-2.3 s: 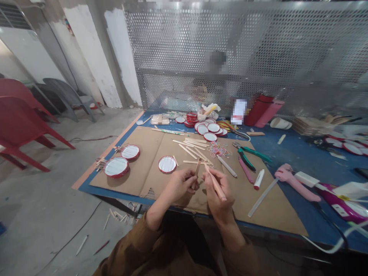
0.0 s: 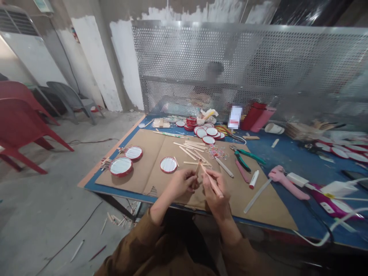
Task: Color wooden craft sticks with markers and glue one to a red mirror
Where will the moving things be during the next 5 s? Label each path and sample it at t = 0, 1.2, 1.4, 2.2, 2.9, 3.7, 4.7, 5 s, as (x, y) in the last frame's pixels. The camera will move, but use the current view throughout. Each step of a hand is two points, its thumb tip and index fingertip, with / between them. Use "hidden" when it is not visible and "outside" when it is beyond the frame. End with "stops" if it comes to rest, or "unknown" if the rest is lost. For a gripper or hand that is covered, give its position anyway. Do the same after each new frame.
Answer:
peach marker: (212, 182) (211, 180) (210, 181) (212, 180) (216, 178) (231, 172) stops
mauve pink marker: (243, 172) (243, 172) (243, 172) (243, 172) (243, 172) (237, 162) (222, 186) (210, 188)
right hand: (203, 175)/(204, 172) (204, 175)/(204, 171) (204, 174)/(204, 171) (205, 174)/(204, 171) (210, 174)/(208, 168) (237, 164)/(240, 163) (213, 172)/(212, 174) (201, 178)/(201, 176)

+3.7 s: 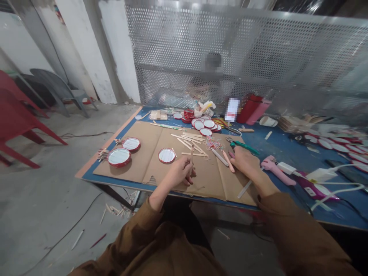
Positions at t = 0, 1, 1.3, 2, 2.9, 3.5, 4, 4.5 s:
mauve pink marker: (232, 153) (219, 173) (207, 176) stops
left hand: (193, 165)/(193, 167) (195, 169)/(192, 175) stops
right hand: (233, 155)/(235, 154) (211, 162)/(210, 164) (199, 167)/(199, 166) (198, 165)/(198, 163) (198, 165)/(199, 163) (197, 165)/(198, 163) (197, 165)/(197, 165) (200, 164)/(201, 163)

